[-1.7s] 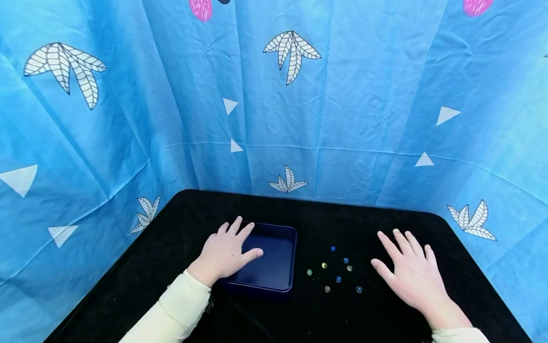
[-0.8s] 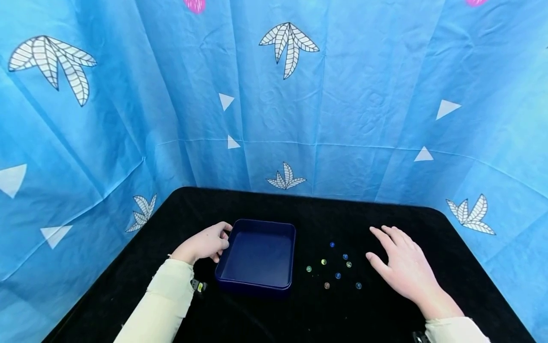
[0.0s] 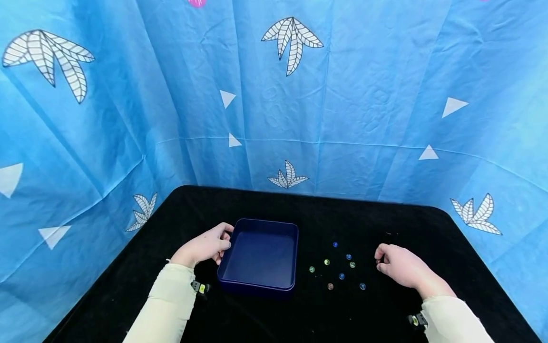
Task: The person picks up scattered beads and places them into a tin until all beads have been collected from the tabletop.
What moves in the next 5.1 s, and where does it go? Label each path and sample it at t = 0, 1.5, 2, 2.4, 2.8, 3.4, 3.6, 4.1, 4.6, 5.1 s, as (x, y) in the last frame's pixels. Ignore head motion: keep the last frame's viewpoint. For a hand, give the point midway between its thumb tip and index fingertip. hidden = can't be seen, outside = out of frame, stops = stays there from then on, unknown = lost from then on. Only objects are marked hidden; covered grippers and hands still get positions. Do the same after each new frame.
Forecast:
right hand: (375, 265) (313, 251) (290, 238) (281, 243) (293, 238) (320, 230) (329, 230) (346, 238) (344, 253) (345, 258)

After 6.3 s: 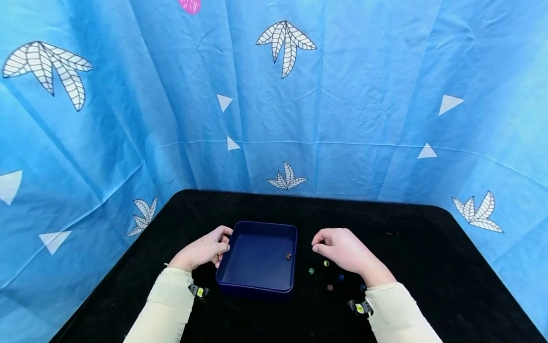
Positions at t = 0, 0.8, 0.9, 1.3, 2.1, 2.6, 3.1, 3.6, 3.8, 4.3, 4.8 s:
right hand: (310, 249) (276, 243) (274, 242) (278, 242) (315, 247) (329, 249) (330, 260) (347, 265) (352, 268) (349, 265) (351, 261)

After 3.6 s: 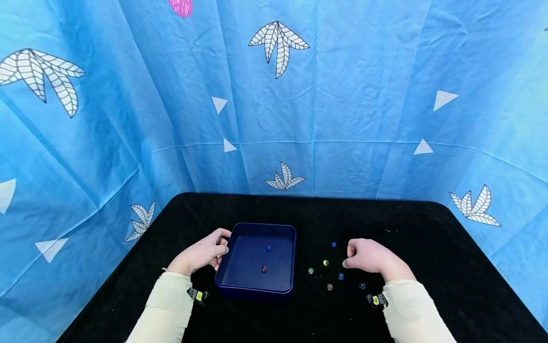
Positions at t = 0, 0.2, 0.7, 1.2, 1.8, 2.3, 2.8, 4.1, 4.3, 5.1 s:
yellow-green glass bead: (350, 265) (350, 266) (348, 262) hidden hidden hidden hidden hidden (279, 247) (279, 247)
right hand: (346, 264) (351, 267) (349, 263) (350, 260) (345, 255) (340, 252) (316, 254) (257, 239) (258, 236) (306, 244)

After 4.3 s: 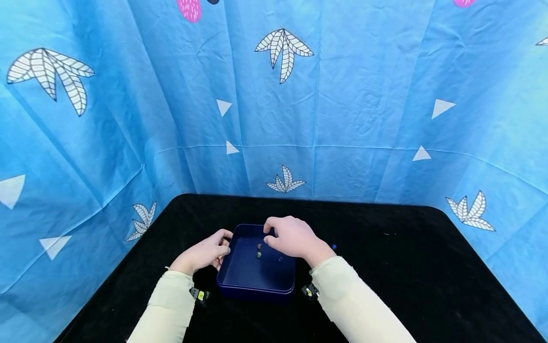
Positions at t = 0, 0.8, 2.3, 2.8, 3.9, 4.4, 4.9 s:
blue glass bead: (341, 277) (341, 277) (341, 277) (340, 276) (315, 231) (292, 228) (279, 223)
right hand: (262, 237) (308, 244) (336, 282) (338, 282) (309, 233) (286, 229) (271, 224)

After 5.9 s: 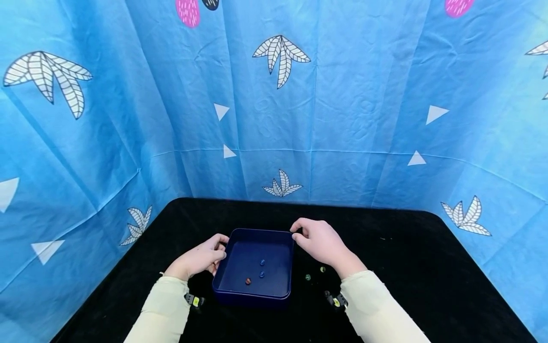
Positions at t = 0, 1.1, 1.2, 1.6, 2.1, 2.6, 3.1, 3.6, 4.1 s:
blue glass bead: hidden (358, 291) (358, 291) (356, 286) (357, 284) (341, 266) (320, 257) (296, 254) (275, 249)
right hand: (288, 236) (340, 270) (345, 276) (353, 292) (355, 289) (338, 269) (317, 260) (294, 256) (272, 252)

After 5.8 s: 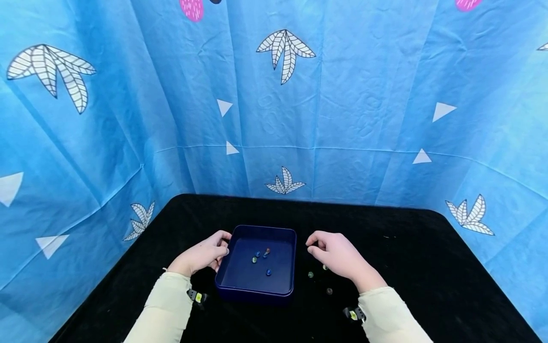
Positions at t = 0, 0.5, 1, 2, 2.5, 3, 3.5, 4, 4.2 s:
yellow-green glass bead: (325, 267) (325, 267) (325, 267) (322, 261) (310, 248) (293, 238) (275, 236) (245, 239) (245, 239)
right hand: (305, 249) (319, 258) (322, 270) (320, 264) (306, 249) (287, 241) (270, 238) (281, 236) (291, 234)

